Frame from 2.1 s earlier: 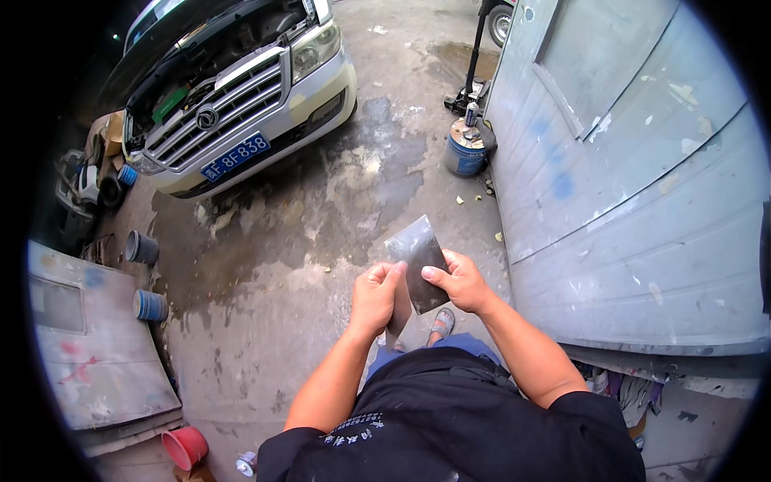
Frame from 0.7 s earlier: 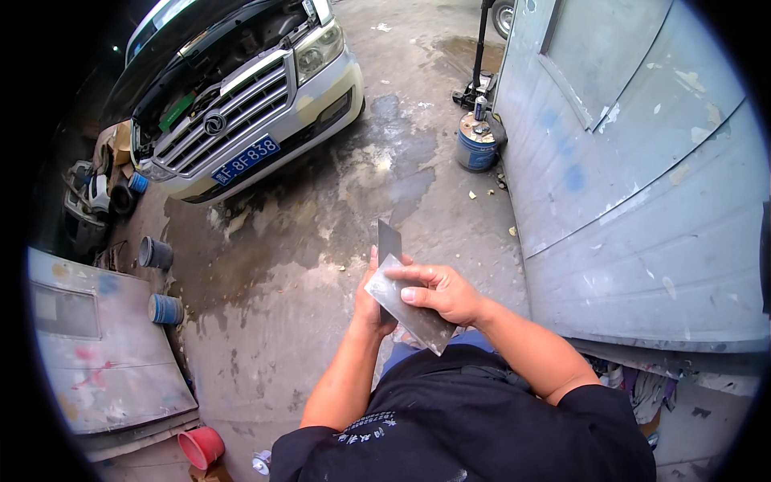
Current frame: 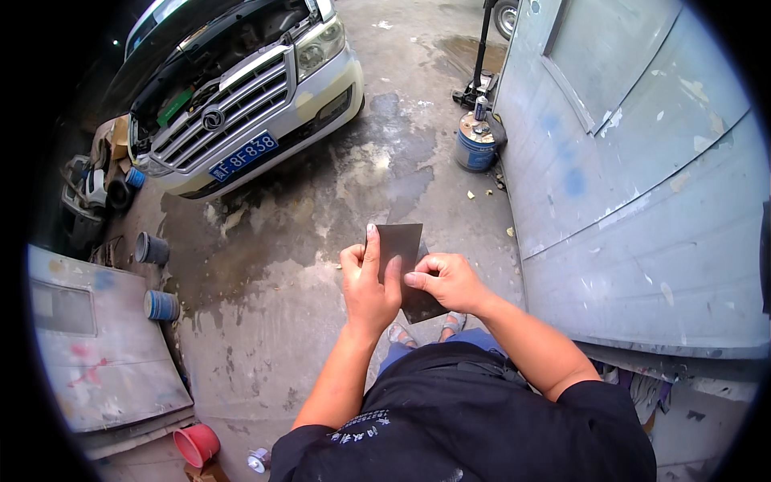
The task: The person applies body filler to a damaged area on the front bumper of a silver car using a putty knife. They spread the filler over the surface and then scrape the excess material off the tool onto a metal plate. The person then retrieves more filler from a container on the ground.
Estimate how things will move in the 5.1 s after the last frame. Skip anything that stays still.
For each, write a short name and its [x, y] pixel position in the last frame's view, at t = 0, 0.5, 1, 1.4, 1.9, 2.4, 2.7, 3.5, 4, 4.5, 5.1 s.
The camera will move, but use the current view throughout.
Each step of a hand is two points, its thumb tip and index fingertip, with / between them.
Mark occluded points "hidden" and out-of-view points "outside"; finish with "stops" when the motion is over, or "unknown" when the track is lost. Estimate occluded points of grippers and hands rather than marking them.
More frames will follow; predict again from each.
dark steel scraper plate: [396, 255] [369, 269] [381, 250] [382, 263] [346, 243] [363, 234] [359, 232] [354, 235] [381, 248] [394, 259] [398, 279]
shiny stained steel scraper: [423, 299] [448, 253] [421, 312] [428, 297] [417, 315] [423, 280] [415, 285] [432, 305] [442, 266] [461, 237] [458, 219]
left hand: [395, 262]/[374, 226] [341, 256]/[382, 244] [379, 253]/[371, 231] [386, 261]/[360, 229] [322, 244]/[340, 210] [361, 250]/[351, 212] [354, 246]/[349, 210] [333, 230]/[338, 203] [365, 239]/[373, 216] [389, 265]/[384, 231] [390, 281]/[392, 252]
right hand: [409, 278]/[416, 280] [445, 250]/[448, 231] [418, 301]/[404, 280] [425, 286]/[416, 262] [416, 297]/[397, 283] [423, 255]/[401, 242] [412, 260]/[393, 247] [429, 288]/[407, 274] [439, 251]/[417, 231] [465, 227]/[457, 203] [453, 217]/[457, 215]

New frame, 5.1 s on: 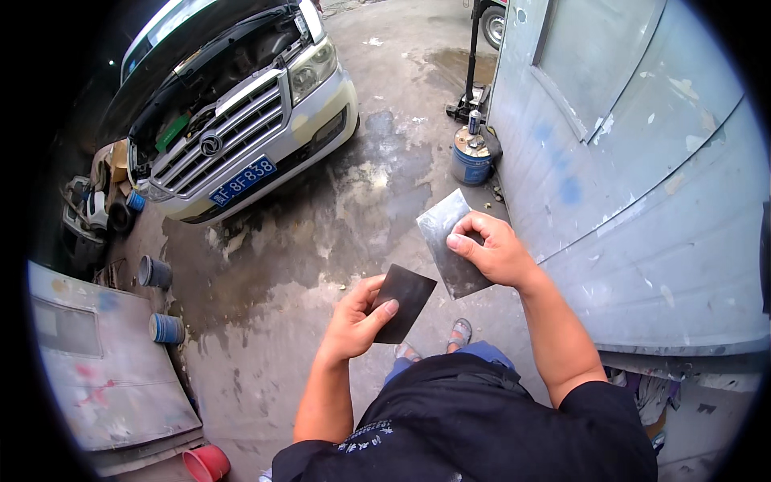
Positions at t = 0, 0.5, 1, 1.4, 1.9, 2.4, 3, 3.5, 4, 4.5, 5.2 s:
dark steel scraper plate: [401, 304] [357, 290] [387, 299] [363, 295] [357, 308] [349, 314] [371, 307] [410, 297] [440, 339] [400, 357] [343, 364]
shiny stained steel scraper: [457, 243] [450, 281] [408, 295] [392, 306] [390, 318] [401, 322] [451, 303] [488, 273] [481, 313] [450, 325] [376, 306]
left hand: [394, 306]/[395, 278] [349, 285]/[340, 264] [381, 291]/[371, 277] [364, 291]/[352, 275] [357, 303]/[346, 286] [340, 306]/[333, 290] [366, 298]/[361, 276] [393, 273]/[400, 274] [449, 296]/[442, 292] [409, 311]/[409, 314] [318, 332]/[336, 341]
right hand: [452, 242]/[456, 239] [450, 279]/[457, 281] [435, 311]/[416, 292] [423, 327]/[404, 309] [418, 345]/[398, 322] [424, 342]/[407, 323] [450, 290]/[447, 298] [486, 263]/[492, 265] [467, 311]/[472, 301] [439, 325]/[448, 313] [371, 301]/[369, 288]

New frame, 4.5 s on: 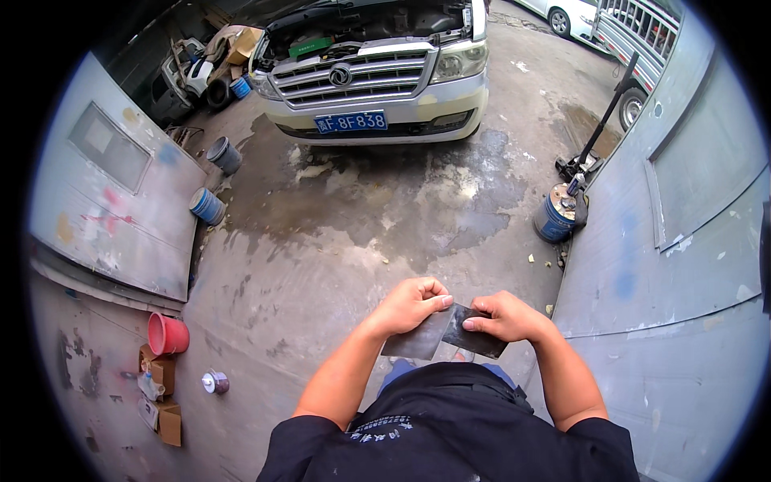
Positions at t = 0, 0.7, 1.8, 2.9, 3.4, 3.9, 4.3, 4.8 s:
dark steel scraper plate: [418, 334] [362, 315] [365, 283] [397, 272] [412, 273] [429, 270] [441, 270] [438, 267]
shiny stained steel scraper: [475, 331] [426, 280] [402, 294] [433, 271] [451, 265] [466, 285] [475, 317] [488, 300]
left hand: [450, 299]/[448, 302] [359, 275]/[368, 292] [361, 269]/[352, 256] [395, 260]/[387, 247] [413, 264]/[405, 249] [430, 262]/[424, 253] [444, 265]/[434, 257] [441, 264]/[433, 256]
right hand: [467, 325]/[478, 321] [425, 272]/[428, 262] [397, 305]/[392, 270] [426, 291]/[425, 246] [436, 284]/[431, 246] [464, 290]/[452, 267] [468, 294]/[461, 274] [462, 296]/[462, 275]

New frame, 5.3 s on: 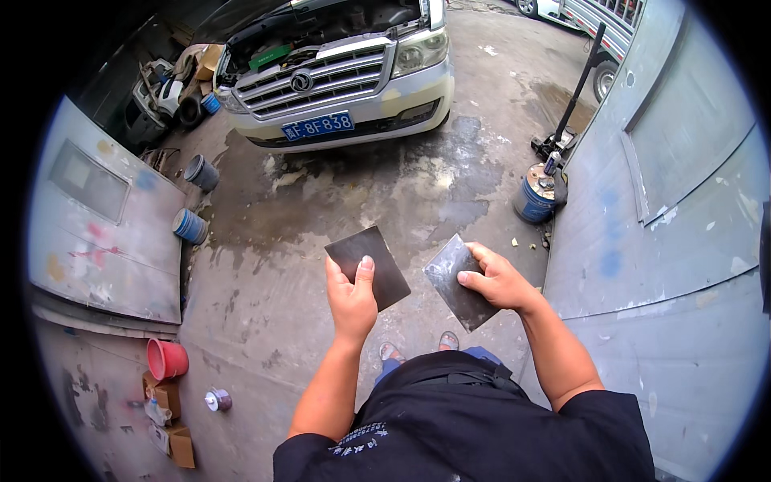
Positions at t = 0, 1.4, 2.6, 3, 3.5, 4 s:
dark steel scraper plate: [369, 270] [412, 314] [398, 328] [391, 333] [338, 352] [257, 354]
shiny stained steel scraper: [461, 282] [451, 257] hidden [434, 325] [373, 315] [259, 320]
left hand: [371, 259]/[360, 242] [404, 284]/[404, 294] [415, 296]/[413, 293] [405, 300]/[403, 304] [346, 317]/[349, 322] [251, 320]/[255, 319]
right hand: [458, 281]/[450, 256] [440, 261]/[448, 259] [426, 325]/[433, 320] [423, 325]/[430, 323] [361, 312]/[369, 312] [251, 315]/[263, 316]

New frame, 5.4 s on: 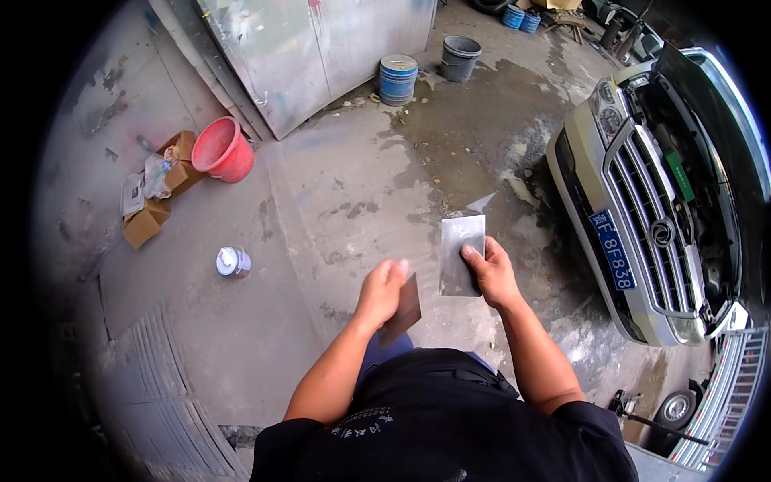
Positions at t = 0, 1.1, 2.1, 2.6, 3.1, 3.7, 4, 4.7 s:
dark steel scraper plate: [402, 310] [290, 130] [331, 54] [344, 69] [336, 56] [273, 64] [256, 70] [262, 52]
shiny stained steel scraper: [463, 255] [313, 126] [356, 55] [378, 67] [331, 83] [265, 65] [234, 65] [243, 57]
left hand: [403, 263]/[400, 278] [279, 102]/[278, 107] [340, 47]/[348, 42] [350, 67]/[370, 63] [356, 50]/[367, 62] [304, 47]/[287, 73] [281, 46]/[257, 77] [295, 34]/[261, 57]
right hand: [468, 245]/[467, 233] [309, 126]/[317, 132] [354, 51]/[352, 63] [367, 66]/[367, 74] [329, 79]/[331, 89] [262, 69]/[273, 73] [232, 74]/[239, 70] [240, 59]/[245, 59]

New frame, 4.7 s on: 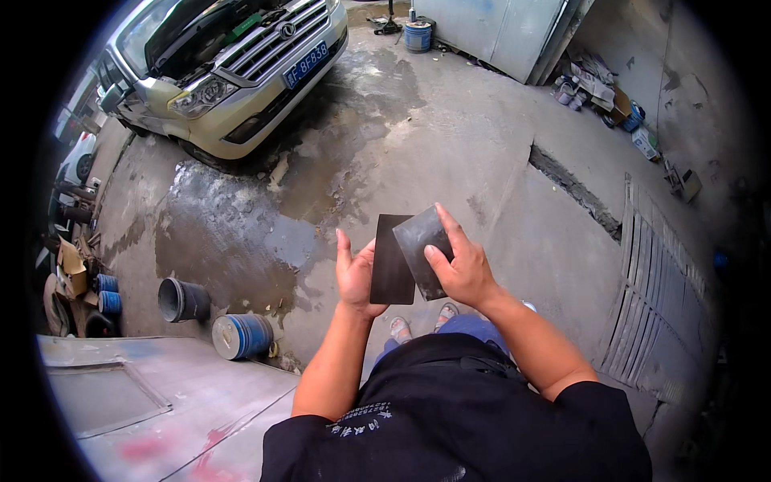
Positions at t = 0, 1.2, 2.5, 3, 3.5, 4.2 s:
dark steel scraper plate: [392, 260] [407, 226] [424, 226] [429, 243] [421, 237] [422, 226]
shiny stained steel scraper: [428, 252] [442, 280] [441, 285] [479, 220] [455, 249] [441, 259]
left hand: [342, 230]/[408, 227] [397, 215]/[416, 197] [407, 220]/[432, 222] [422, 238]/[403, 201] [413, 231]/[402, 194] [391, 231]/[423, 203]
right hand: [430, 260]/[436, 213] [454, 273]/[458, 229] [443, 265]/[425, 246] [481, 217]/[469, 196] [454, 244]/[442, 226] [446, 240]/[431, 221]

